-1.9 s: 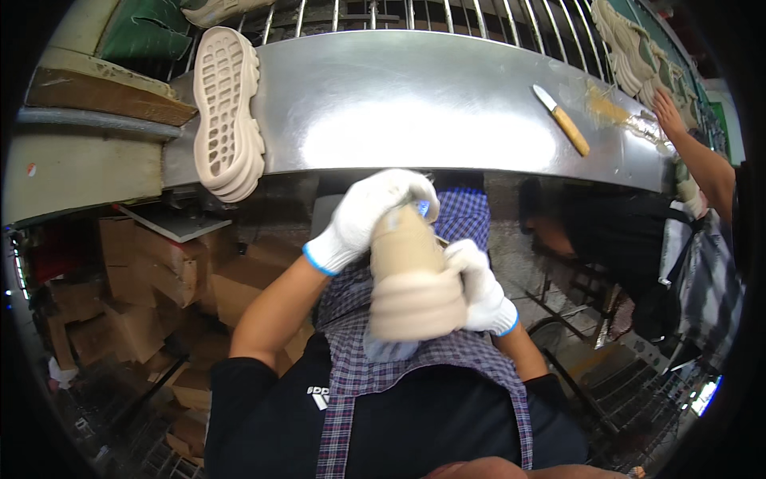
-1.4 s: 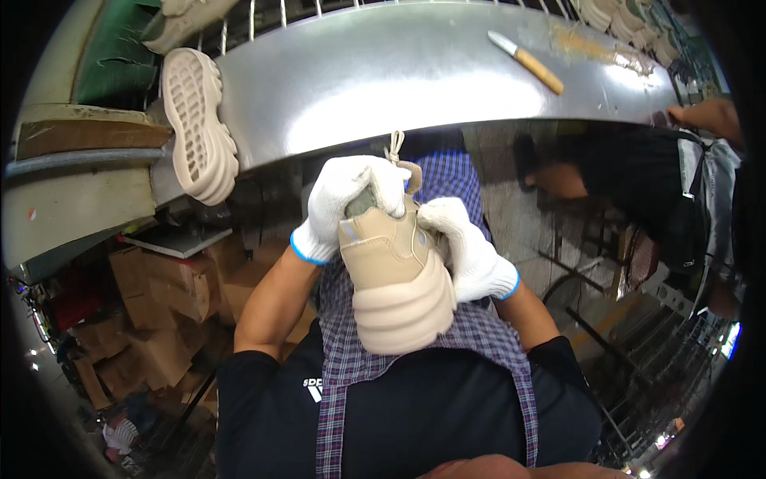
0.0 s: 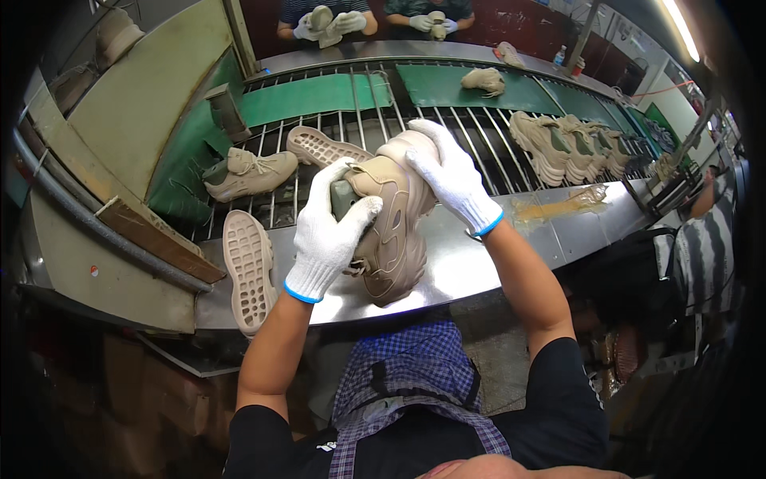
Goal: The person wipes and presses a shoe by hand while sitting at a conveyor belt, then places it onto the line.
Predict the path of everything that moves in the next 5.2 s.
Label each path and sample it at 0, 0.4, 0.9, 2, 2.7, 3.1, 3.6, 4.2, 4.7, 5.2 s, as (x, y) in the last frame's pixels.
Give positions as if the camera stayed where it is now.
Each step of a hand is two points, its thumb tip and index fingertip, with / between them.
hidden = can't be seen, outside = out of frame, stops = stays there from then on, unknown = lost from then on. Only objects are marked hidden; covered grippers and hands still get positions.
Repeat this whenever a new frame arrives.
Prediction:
beige sneaker with chunky sole: (393, 216) (375, 216) (377, 222) (403, 268) (402, 261) (409, 263) (413, 264) (420, 255) (423, 260) (378, 239)
wooden-handled knife: (493, 245) (493, 245) (493, 245) (412, 277) (415, 289) (417, 268) (437, 286) (443, 268) (525, 246) (497, 238)
left hand: (376, 210)/(346, 167) (354, 195)/(325, 165) (350, 202)/(322, 171) (384, 292)/(378, 227) (382, 294)/(382, 255) (386, 291)/(393, 227) (389, 295)/(404, 244) (437, 275)/(429, 214) (419, 274)/(402, 228) (355, 261)/(324, 238)
right hand: (401, 155)/(410, 125) (380, 177)/(402, 133) (391, 203)/(412, 149) (424, 289)/(418, 261) (428, 305)/(425, 275) (422, 282)/(419, 260) (446, 304)/(446, 274) (450, 285)/(444, 256) (525, 256)/(527, 232) (424, 272)/(446, 225)

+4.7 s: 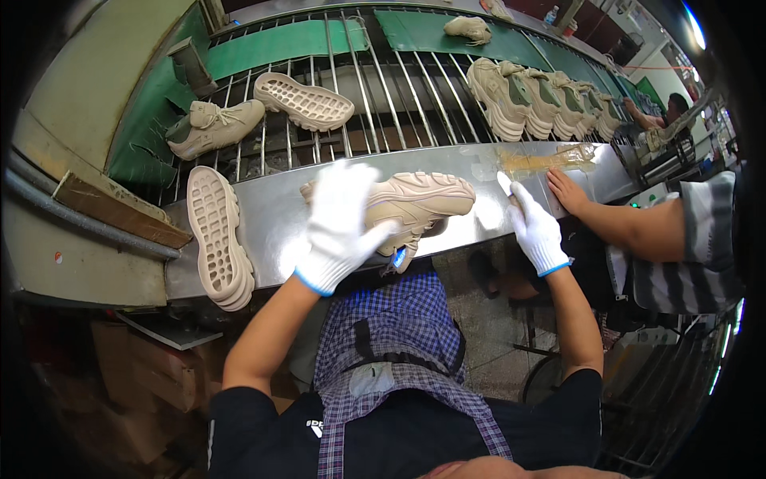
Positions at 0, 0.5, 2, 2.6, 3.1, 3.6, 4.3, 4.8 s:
beige sneaker with chunky sole: (397, 208) (348, 184) (368, 225) (369, 204) (364, 206) (367, 209) (352, 199) (347, 318)
wooden-handled knife: (511, 195) (480, 186) (480, 186) (482, 181) (419, 227) (421, 237) (442, 204) (454, 184)
left hand: (393, 224)/(372, 172) (319, 212)/(285, 188) (397, 287)/(414, 267) (369, 221)/(366, 177) (374, 215)/(372, 161) (376, 217)/(374, 172) (259, 173)/(268, 165) (339, 199)/(328, 219)
right hand: (510, 207)/(513, 180) (399, 222)/(423, 170) (420, 246)/(433, 210) (488, 198)/(496, 183) (429, 233)/(416, 244) (429, 256)/(431, 237) (426, 167)/(436, 152) (385, 325)/(384, 307)

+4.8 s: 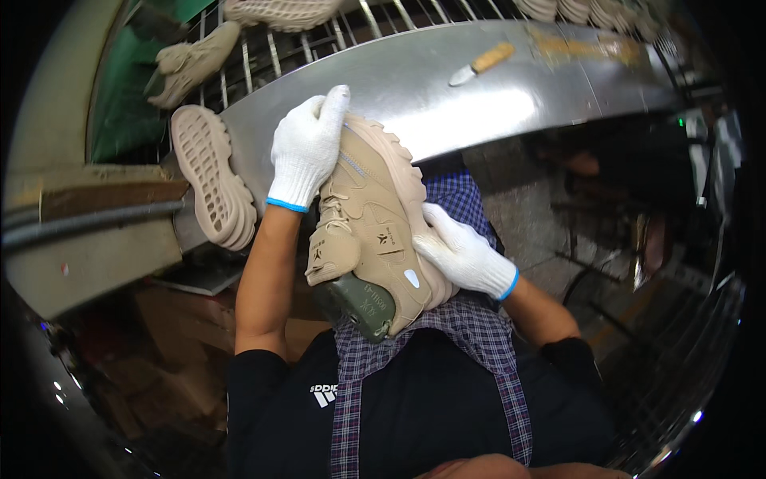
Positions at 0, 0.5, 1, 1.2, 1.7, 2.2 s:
beige sneaker with chunky sole: (371, 228) (377, 220) (385, 211) (423, 83) outside outside
left hand: (342, 90)/(337, 116) (347, 88)/(343, 107) (327, 88)/(338, 94) (300, 90)/(285, 79) (311, 157)/(298, 146) (309, 168)/(296, 158)
right hand: (413, 235)/(414, 212) (396, 194)/(398, 165) (443, 251)/(404, 209) (485, 87)/(450, 89) (280, 31)/outside (161, 72)/(180, 58)

